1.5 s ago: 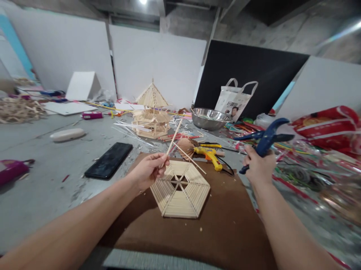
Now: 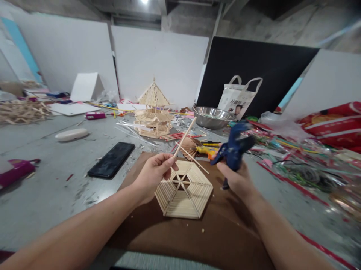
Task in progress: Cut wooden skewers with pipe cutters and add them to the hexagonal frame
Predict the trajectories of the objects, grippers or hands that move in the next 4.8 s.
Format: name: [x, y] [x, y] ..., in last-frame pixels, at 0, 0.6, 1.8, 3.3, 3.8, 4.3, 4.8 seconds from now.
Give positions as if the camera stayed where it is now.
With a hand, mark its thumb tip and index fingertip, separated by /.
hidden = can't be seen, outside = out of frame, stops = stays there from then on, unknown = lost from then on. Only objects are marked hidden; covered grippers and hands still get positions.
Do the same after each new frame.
blue pipe cutter: [234, 149] [197, 168] [192, 173] [190, 167] [188, 159] [214, 154] [215, 157]
wooden stick: [184, 139] [192, 146] [197, 154] [189, 149] [170, 156] [161, 152] hidden
left hand: [176, 159]/[177, 165] [179, 165]/[178, 172] [184, 170]/[179, 175] [180, 164]/[177, 170] [172, 158]/[172, 165] [165, 151]/[165, 156] [157, 130]/[157, 134]
right hand: [218, 164]/[215, 151] [202, 179]/[194, 160] [199, 184]/[190, 165] [194, 179]/[193, 177] [188, 168]/[190, 172] [210, 160]/[211, 157] [212, 163]/[212, 155]

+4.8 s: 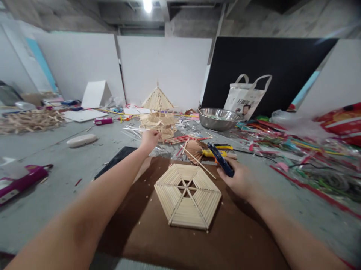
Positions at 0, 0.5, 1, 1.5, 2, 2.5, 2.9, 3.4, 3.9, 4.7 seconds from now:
blue pipe cutter: [223, 162] [222, 163] [221, 164] [220, 164] [220, 164] [215, 167] [205, 175] [204, 177] stops
wooden stick: hidden hidden hidden hidden hidden [185, 151] [190, 169] [188, 172] hidden hidden
left hand: [161, 134]/[161, 138] [163, 130]/[161, 131] [163, 130]/[160, 132] [163, 130]/[160, 132] [163, 130]/[161, 132] [183, 157]/[186, 156] [189, 176]/[195, 174] [186, 178]/[191, 181] [187, 178]/[191, 184] [189, 178]/[191, 184]
right hand: [220, 168]/[220, 160] [219, 170]/[219, 159] [218, 171]/[218, 159] [217, 171]/[219, 160] [217, 171]/[219, 160] [215, 176]/[215, 162] [211, 186]/[205, 168] [210, 188]/[204, 172] [210, 188]/[204, 173] [210, 187]/[206, 178]

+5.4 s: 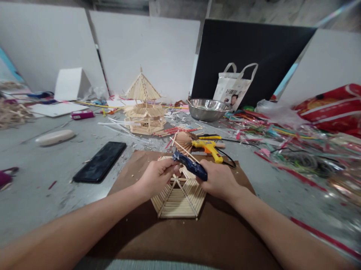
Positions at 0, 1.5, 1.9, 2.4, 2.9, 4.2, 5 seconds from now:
blue pipe cutter: [192, 166] [191, 167] [199, 158] [233, 144] [233, 152] [235, 157] [235, 157]
wooden stick: hidden hidden [178, 164] [179, 173] hidden hidden hidden
wooden stick: [185, 151] [185, 151] [185, 151] [185, 151] [185, 151] [180, 142] [169, 163]
hexagonal wooden frame: [178, 191] [178, 191] [178, 191] [178, 191] [175, 176] [167, 157] [167, 157]
left hand: [178, 168]/[179, 174] [178, 169]/[183, 166] [178, 166]/[179, 168] [183, 182]/[181, 175] [184, 206]/[185, 199] [187, 205]/[184, 198] [171, 159]/[174, 169]
right hand: [198, 175]/[199, 170] [200, 177]/[195, 164] [204, 168]/[204, 161] [227, 150]/[240, 150] [227, 153]/[242, 152] [196, 151]/[196, 154] [182, 178]/[184, 182]

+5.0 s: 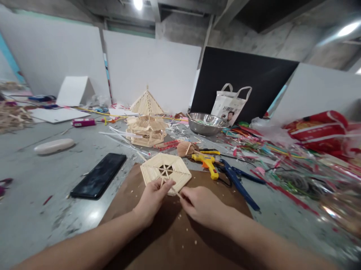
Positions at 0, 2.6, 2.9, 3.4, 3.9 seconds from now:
wooden stick: [176, 192] [163, 159] [164, 159] [163, 159] [165, 165]
bunch of red-wrapped sticks: [169, 145] [169, 145] [169, 145] [173, 141] [170, 133]
right hand: [182, 199]/[184, 203] [192, 124]/[193, 125] [180, 131]/[179, 132] [171, 148]/[164, 144] [170, 138]/[167, 137]

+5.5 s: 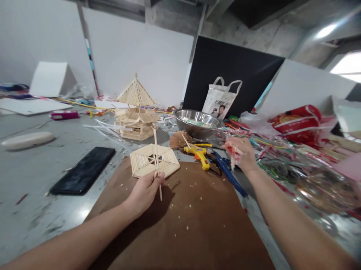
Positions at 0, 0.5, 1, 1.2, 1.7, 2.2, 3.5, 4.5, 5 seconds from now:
wooden stick: hidden hidden hidden hidden hidden [175, 180] [166, 179] hidden hidden
wooden stick: [157, 164] [158, 163] [158, 164] [158, 163] [163, 163] [184, 173] [174, 165] [192, 167] [188, 166]
bunch of red-wrapped sticks: [234, 154] [228, 153] [228, 157] [228, 158] stops
left hand: [163, 173]/[164, 184] [164, 173]/[165, 185] [164, 174]/[164, 186] [164, 174]/[165, 187] [168, 176]/[168, 190] [187, 186]/[185, 193] [178, 180]/[181, 183] [183, 188]/[181, 198] [183, 190]/[192, 187]
right hand: [227, 146]/[225, 145] [224, 150]/[220, 147] [236, 156]/[232, 147] [235, 152]/[232, 148] [190, 165]/[187, 164] [185, 171]/[181, 174] [183, 175]/[178, 171] [182, 183]/[176, 175] [175, 187]/[171, 187]

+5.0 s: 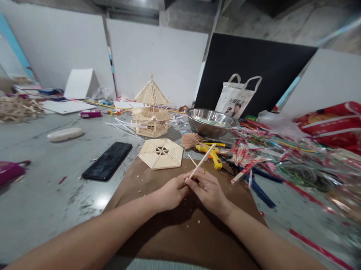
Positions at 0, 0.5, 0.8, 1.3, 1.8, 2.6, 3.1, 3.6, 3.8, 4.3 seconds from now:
wooden stick: [201, 162] [202, 163] [194, 161] [192, 162] stops
bunch of red-wrapped sticks: [245, 159] [245, 159] [245, 159] [245, 159] [245, 159] [247, 155] [256, 160] stops
left hand: [196, 185]/[205, 183] [189, 184]/[189, 188] [188, 183]/[189, 187] [188, 183]/[188, 188] stops
right hand: [189, 181]/[184, 181] [191, 177]/[188, 177] [191, 176]/[185, 173] [190, 176]/[183, 175] [190, 179]/[184, 177] [228, 157]/[225, 156] [239, 160]/[236, 160] [213, 165]/[217, 157] [216, 161]/[219, 155] [211, 159]/[211, 153]

